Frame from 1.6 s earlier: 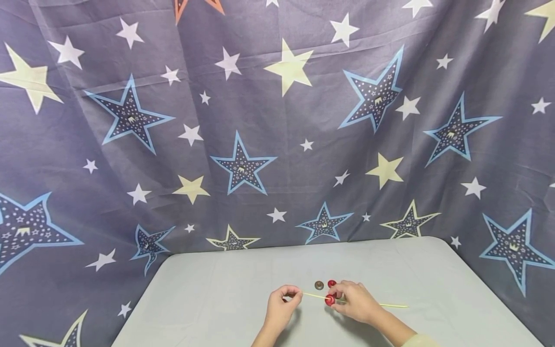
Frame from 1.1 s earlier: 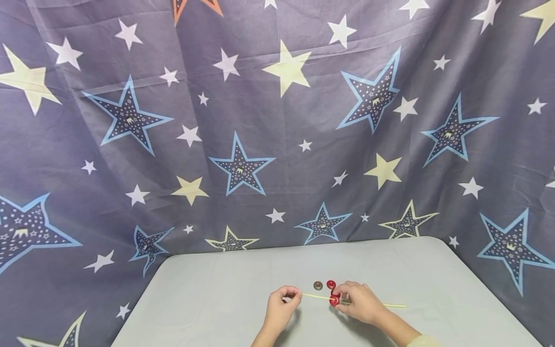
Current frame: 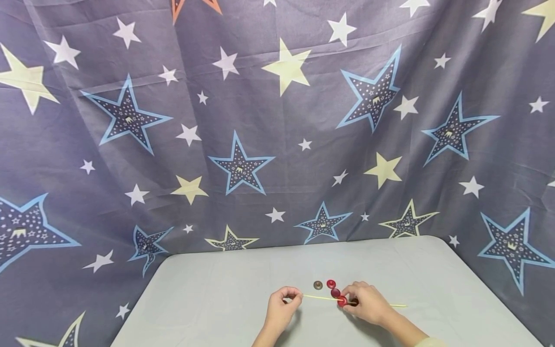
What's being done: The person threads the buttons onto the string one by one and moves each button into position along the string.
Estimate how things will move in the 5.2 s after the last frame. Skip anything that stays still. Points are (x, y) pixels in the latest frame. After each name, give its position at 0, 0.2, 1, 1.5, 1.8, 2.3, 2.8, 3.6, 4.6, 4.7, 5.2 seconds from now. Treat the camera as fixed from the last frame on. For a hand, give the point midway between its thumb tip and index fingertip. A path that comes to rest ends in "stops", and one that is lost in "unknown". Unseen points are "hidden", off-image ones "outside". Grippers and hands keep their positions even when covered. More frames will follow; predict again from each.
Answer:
left hand: (296, 293) (296, 293) (297, 294) (298, 294) (300, 294) (300, 292) (303, 291) (308, 290) stops
right hand: (335, 301) (337, 301) (340, 307) (339, 306) (340, 306) (337, 295) (326, 288) (312, 293) (318, 291) stops

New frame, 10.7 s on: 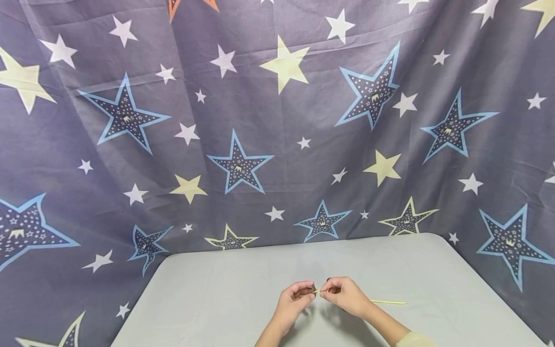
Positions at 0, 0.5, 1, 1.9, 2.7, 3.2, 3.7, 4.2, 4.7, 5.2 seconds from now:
yellow string: (320, 291) (319, 293) (322, 295) (325, 299) (329, 302) (329, 301) (329, 301) (329, 302) (316, 295) (318, 296)
brown button: (314, 290) (313, 290) (315, 290) (316, 291) (317, 292) (316, 291) (316, 293) (318, 295) (322, 297) (326, 298)

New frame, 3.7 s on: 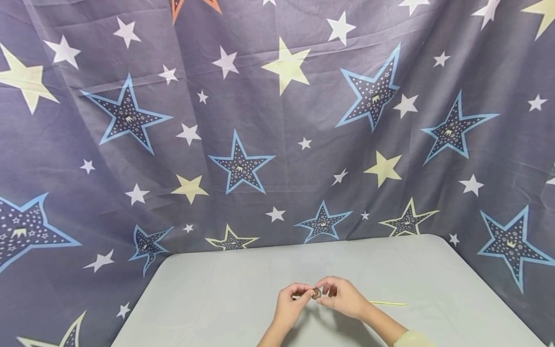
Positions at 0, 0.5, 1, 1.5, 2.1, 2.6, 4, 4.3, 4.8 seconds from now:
yellow string: (330, 302) (330, 302) (316, 296) (318, 296) (323, 301) (325, 302) (329, 305) stops
brown button: (317, 293) (319, 295) (323, 298) (326, 298) (332, 303) (335, 303) (338, 305) stops
left hand: (307, 289) (307, 290) (305, 291) (305, 292) (304, 295) (305, 295) (308, 302) stops
right hand: (310, 294) (315, 296) (320, 298) (322, 300) (326, 304) (330, 305) (333, 306) stops

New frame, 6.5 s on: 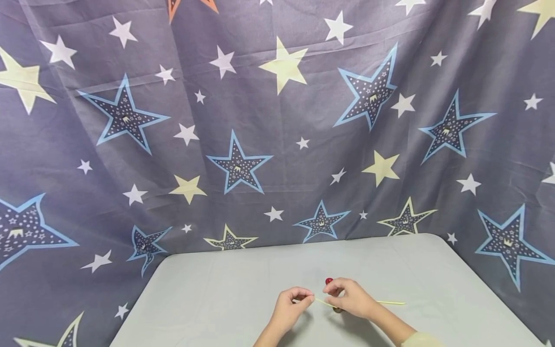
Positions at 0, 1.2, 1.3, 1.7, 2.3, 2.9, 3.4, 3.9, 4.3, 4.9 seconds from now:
red button: (330, 281) (330, 281) (330, 281) (330, 281) (330, 281) (330, 281) (329, 282) (321, 284) (319, 286) (316, 285)
left hand: (308, 295) (312, 293) (312, 293) (310, 292) (312, 290) (321, 281) (326, 283) (318, 284) (315, 287) (312, 286)

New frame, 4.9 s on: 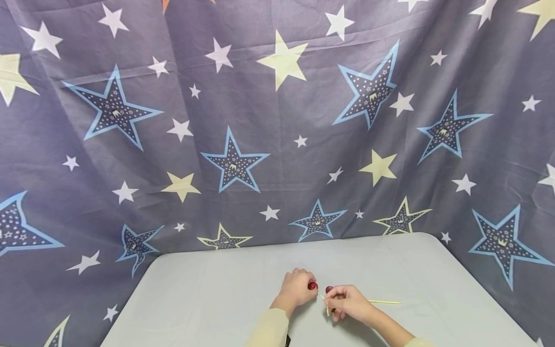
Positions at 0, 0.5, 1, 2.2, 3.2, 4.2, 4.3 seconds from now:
yellow string: (328, 308) (327, 307) (325, 304) (325, 298) (319, 296) stops
left hand: (308, 286) (305, 285) (302, 283) (297, 285) (300, 288) (303, 291) (303, 291)
right hand: (320, 300) (318, 298) (317, 296) (314, 291) (310, 294) stops

